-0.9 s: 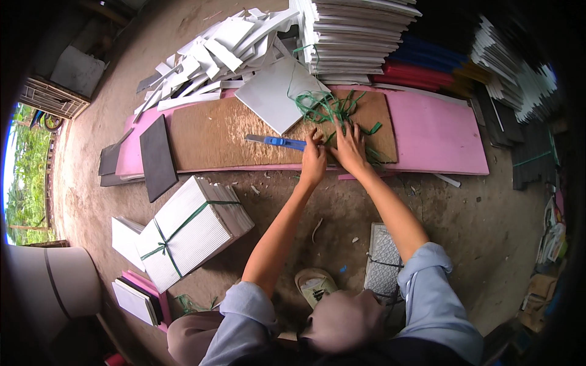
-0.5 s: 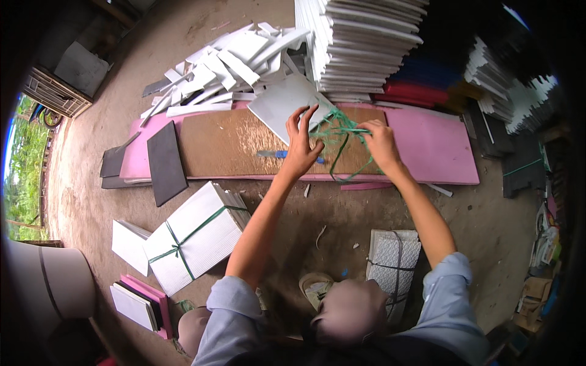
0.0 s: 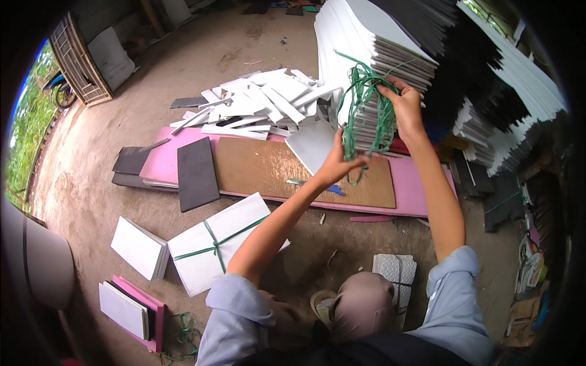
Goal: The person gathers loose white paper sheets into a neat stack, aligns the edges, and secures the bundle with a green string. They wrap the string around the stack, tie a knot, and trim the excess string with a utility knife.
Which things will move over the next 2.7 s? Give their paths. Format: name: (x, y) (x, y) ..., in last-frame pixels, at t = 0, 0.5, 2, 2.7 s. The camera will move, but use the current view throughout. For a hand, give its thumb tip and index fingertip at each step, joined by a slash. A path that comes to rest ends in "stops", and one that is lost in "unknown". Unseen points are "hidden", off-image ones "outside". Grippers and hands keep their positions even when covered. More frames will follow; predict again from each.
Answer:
tangled bunch of green string: (368, 102) (263, 127) (302, 103) (302, 103)
left hand: (365, 158)/(346, 126) (229, 117)/(242, 115) (212, 204)/(208, 198) (207, 245)/(200, 242)
right hand: (379, 89)/(377, 82) (267, 126)/(269, 123) (234, 174)/(233, 171) (222, 252)/(216, 233)

